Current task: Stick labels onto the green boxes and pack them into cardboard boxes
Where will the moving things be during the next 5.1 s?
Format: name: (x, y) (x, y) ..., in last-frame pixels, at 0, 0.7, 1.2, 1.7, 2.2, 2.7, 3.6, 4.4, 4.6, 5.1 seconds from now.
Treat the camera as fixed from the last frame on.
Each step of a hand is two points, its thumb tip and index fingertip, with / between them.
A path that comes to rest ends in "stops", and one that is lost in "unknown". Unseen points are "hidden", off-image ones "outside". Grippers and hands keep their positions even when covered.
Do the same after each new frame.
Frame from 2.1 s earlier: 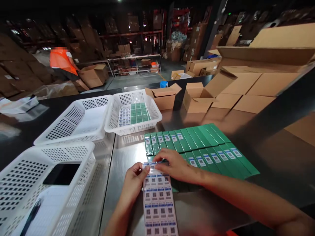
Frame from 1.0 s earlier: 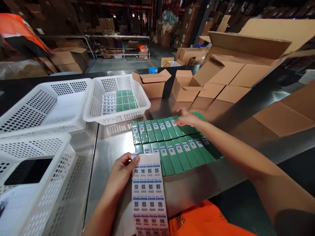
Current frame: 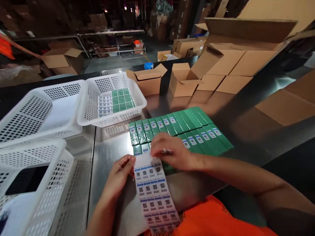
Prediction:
sheet of QR code labels: (154, 195) (156, 191) (152, 191) (145, 181) (149, 183) (182, 181) (176, 174) (177, 173) (177, 176) (178, 173)
small QR code label: (166, 151) (179, 118) stops
small QR code label: hidden hidden hidden hidden (157, 157) (188, 114) hidden (186, 117) stops
left hand: (138, 157)/(136, 166) (140, 155)/(137, 166) (134, 153)/(133, 163) (124, 160)/(131, 152) (138, 160)/(139, 161) (164, 145)/(161, 146) (166, 147)/(163, 153) (166, 148)/(164, 155) (166, 149)/(164, 156) (168, 148)/(164, 158)
right hand: (155, 150)/(153, 153) (178, 120)/(177, 108) (170, 125)/(173, 114) (147, 160)/(148, 152) (156, 158)/(156, 157) (187, 112)/(185, 105) (178, 126)/(177, 121) (192, 114)/(190, 107) (191, 116)/(191, 107) (181, 123)/(181, 115)

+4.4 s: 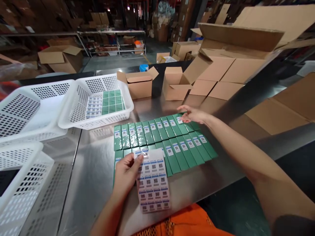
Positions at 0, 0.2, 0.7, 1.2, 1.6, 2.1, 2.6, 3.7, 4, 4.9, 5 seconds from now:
sheet of QR code labels: (152, 181) (152, 184) (153, 182) (146, 191) (148, 190) (148, 187) (151, 180) (143, 188) (145, 189) stops
small QR code label: hidden hidden hidden (172, 117) (186, 118) stops
small QR code label: hidden hidden hidden hidden hidden hidden (143, 151) (182, 122) (191, 116) stops
right hand: (178, 120)/(178, 111) (177, 121)/(178, 112) (165, 128)/(166, 121) (171, 122)/(174, 120) (183, 120)/(186, 109) (185, 120)/(188, 110) (149, 152)/(144, 151) unknown

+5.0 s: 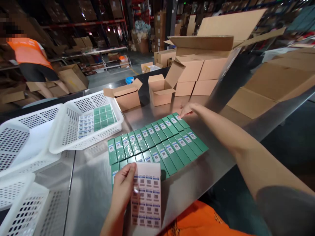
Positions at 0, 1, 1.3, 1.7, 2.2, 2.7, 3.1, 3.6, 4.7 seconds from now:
sheet of QR code labels: (146, 195) (138, 233) (101, 225) (120, 186) (115, 184) (108, 183) (78, 152) (85, 124) (85, 124)
left hand: (137, 163)/(138, 172) (123, 222)/(127, 231) (90, 196)/(94, 185) (115, 165)/(110, 154) (116, 162)/(111, 153) (102, 166)/(103, 160) (54, 145)/(54, 145) (75, 120)/(65, 116) (106, 160)/(106, 160)
right hand: (175, 108)/(177, 108) (141, 214)/(138, 204) (173, 150)/(172, 141) (187, 122)/(181, 121) (177, 119)/(176, 105) (155, 121)/(152, 107) (140, 138)/(135, 122) (153, 114)/(152, 101) unknown

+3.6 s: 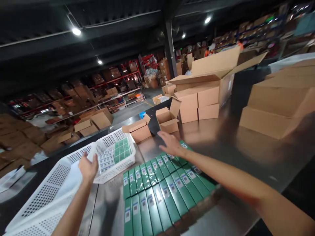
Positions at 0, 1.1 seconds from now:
left hand: (99, 157)/(94, 154) (119, 195)/(119, 195)

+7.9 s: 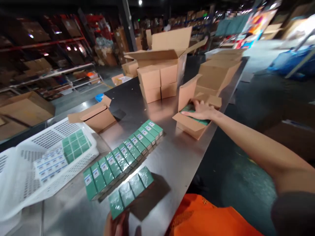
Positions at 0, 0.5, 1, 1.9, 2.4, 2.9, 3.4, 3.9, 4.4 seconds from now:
small cardboard box with lid: (196, 118) (196, 118) (196, 118) (196, 118) (199, 118) (180, 128) (192, 126) (191, 130) (190, 130)
bunch of four green boxes: hidden (144, 178) (161, 151) (204, 97) (208, 108) (208, 108) hidden hidden hidden
right hand: (183, 112)/(194, 102) (141, 202)/(130, 169) (159, 164)/(156, 137) (197, 97)/(206, 90) (217, 106)/(207, 112) (212, 119)/(211, 101) (195, 107)/(204, 96) (212, 141)/(205, 125) (201, 155)/(199, 142)

